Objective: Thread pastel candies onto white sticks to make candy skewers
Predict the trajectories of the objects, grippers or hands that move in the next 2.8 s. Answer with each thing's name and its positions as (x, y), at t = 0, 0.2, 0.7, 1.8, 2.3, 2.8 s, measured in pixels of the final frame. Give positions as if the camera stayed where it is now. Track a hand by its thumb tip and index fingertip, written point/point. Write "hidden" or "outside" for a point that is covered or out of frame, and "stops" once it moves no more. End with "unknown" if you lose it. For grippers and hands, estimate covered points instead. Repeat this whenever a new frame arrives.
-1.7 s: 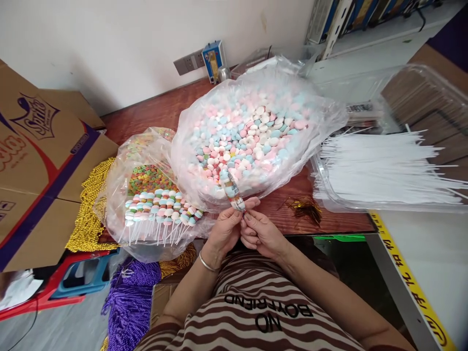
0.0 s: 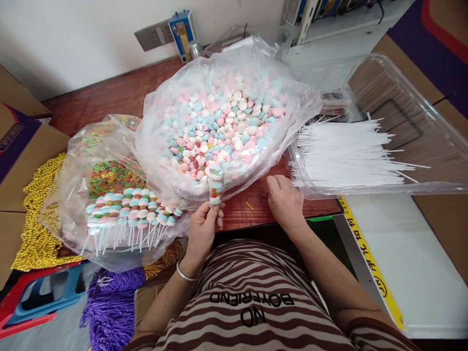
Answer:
wrapped pastel candy skewer: (216, 186) (223, 186) (243, 189) (238, 190) (240, 184) (235, 201)
gold twist tie: hidden (262, 198) (226, 203) (234, 211) (230, 203) hidden
left hand: (218, 204)/(223, 208) (222, 204)/(225, 213) (227, 209)/(238, 210) (234, 212)/(236, 216) (227, 205)/(232, 203) (213, 219)/(247, 255)
right hand: (273, 185)/(268, 187) (266, 190)/(263, 194) (226, 204)/(235, 217) (237, 210)/(240, 215) (233, 203)/(237, 201) (244, 221)/(238, 226)

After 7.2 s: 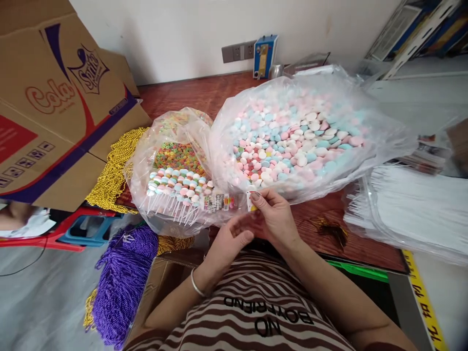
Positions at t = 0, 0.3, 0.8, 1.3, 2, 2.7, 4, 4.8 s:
clear printed candy wrapper: (228, 202) (213, 207) (153, 225) (154, 220) (182, 202) (189, 200) (196, 194) (213, 191)
pastel candy skewer: hidden hidden (209, 202) (201, 197) (225, 210) (229, 208) (238, 210) (238, 209)
left hand: (254, 231)/(252, 223) (226, 205)/(227, 205) (167, 216)/(169, 226) (161, 213)/(167, 221) (188, 199)/(191, 210) (199, 201)/(199, 212) (209, 198)/(208, 211) (224, 197)/(225, 199)
right hand: (251, 194)/(256, 202) (233, 202)/(235, 208) (210, 210)/(207, 212) (201, 201)/(198, 199) (248, 221)/(243, 219) (255, 224)/(246, 218) (263, 228)/(255, 222) (256, 225)/(254, 232)

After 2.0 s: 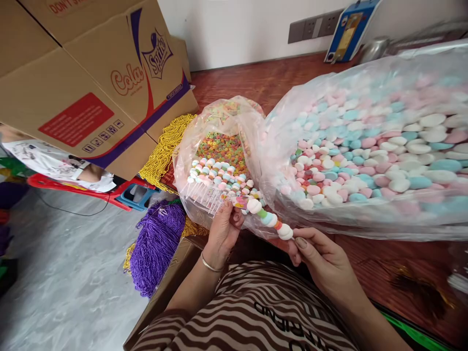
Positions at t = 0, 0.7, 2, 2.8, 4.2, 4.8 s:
clear printed candy wrapper: (223, 198) (231, 198) (240, 194) (261, 196) (276, 194) (278, 193)
pastel candy skewer: (269, 219) (276, 219) (287, 225) (289, 224) (300, 224) (302, 222)
left hand: (232, 197)/(230, 208) (244, 203)/(238, 213) (256, 202)/(248, 213) (276, 206)/(272, 207) (288, 187)/(287, 192) (288, 189)/(291, 193)
right hand: (297, 241)/(291, 236) (306, 247)/(296, 237) (318, 256)/(311, 248) (309, 250)/(302, 256) (314, 244)/(306, 256) (316, 246)/(310, 244)

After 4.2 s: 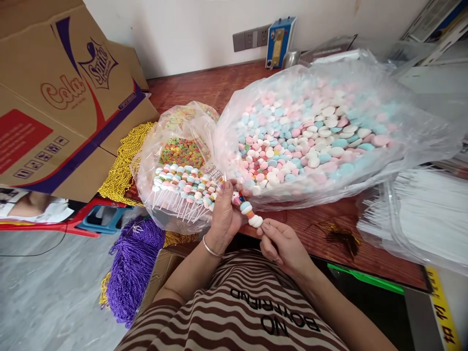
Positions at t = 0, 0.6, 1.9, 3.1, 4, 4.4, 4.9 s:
clear printed candy wrapper: (224, 187) (228, 186) (225, 183) (228, 194) (214, 189) (217, 192) (222, 192)
pastel candy skewer: (246, 209) (250, 207) (250, 206) (247, 212) (237, 214) (239, 213) (240, 211)
left hand: (231, 179)/(235, 184) (234, 181)/(239, 183) (229, 180)/(246, 185) (240, 196)/(245, 199) (221, 185)/(225, 185) (224, 186)/(230, 186) (229, 187)/(236, 190)
right hand: (261, 222)/(258, 234) (265, 224)/(261, 224) (266, 225)/(263, 232) (259, 229)/(258, 236) (254, 231)/(252, 236) (255, 226)/(253, 236) (254, 229)/(253, 230)

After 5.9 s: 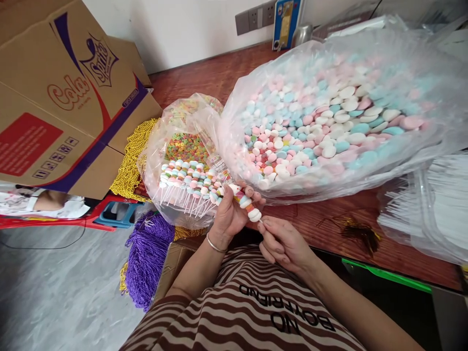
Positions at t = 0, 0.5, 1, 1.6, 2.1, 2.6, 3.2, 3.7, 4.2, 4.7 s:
clear printed candy wrapper: (224, 176) (224, 180) (228, 177) (233, 174) (220, 173) (220, 177) (225, 176) (215, 179) (214, 174) (215, 174)
pastel candy skewer: (245, 202) (245, 200) (249, 202) (249, 205) (245, 200) (248, 200) (246, 199) (236, 204) (235, 201) (232, 198)
left hand: (229, 180)/(243, 185) (230, 180)/(241, 184) (235, 182)/(240, 188) (240, 191)/(249, 188) (230, 171)/(236, 172) (228, 176)/(244, 178) (241, 193)/(240, 191) (231, 198)/(222, 188) (228, 198)/(216, 189) (225, 193)/(223, 192)
right hand: (264, 219)/(262, 232) (263, 219)/(260, 228) (266, 221)/(262, 222) (261, 221)/(255, 232) (260, 221)/(248, 227) (264, 217)/(253, 224) (257, 218)/(257, 232) (250, 223)/(250, 234) (246, 219)/(251, 233) (242, 216)/(246, 229)

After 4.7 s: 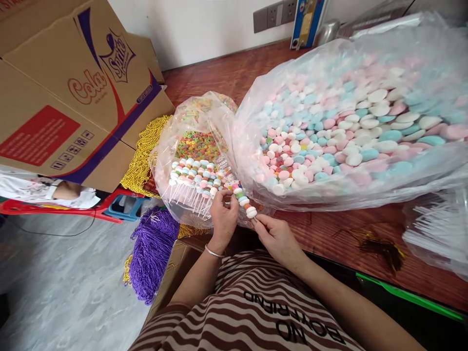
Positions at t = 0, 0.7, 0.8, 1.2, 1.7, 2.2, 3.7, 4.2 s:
clear printed candy wrapper: (227, 175) (223, 182) (227, 180) (214, 173) (225, 177) (226, 182) (160, 239) outside
pastel candy skewer: (244, 201) (240, 199) (245, 198) (240, 198) (244, 200) (247, 202) (184, 239) outside
left hand: (236, 195)/(233, 194) (239, 204)/(235, 204) (239, 203)/(234, 205) (204, 165)/(225, 165) (235, 165)/(237, 168) (233, 171)/(243, 173) (157, 230)/(172, 233) outside
right hand: (254, 221)/(257, 234) (257, 219)/(250, 210) (259, 220)/(249, 209) (256, 219)/(246, 218) (265, 219)/(258, 212) (264, 222)/(255, 234) (224, 264)/(223, 239) (219, 272)/(218, 258)

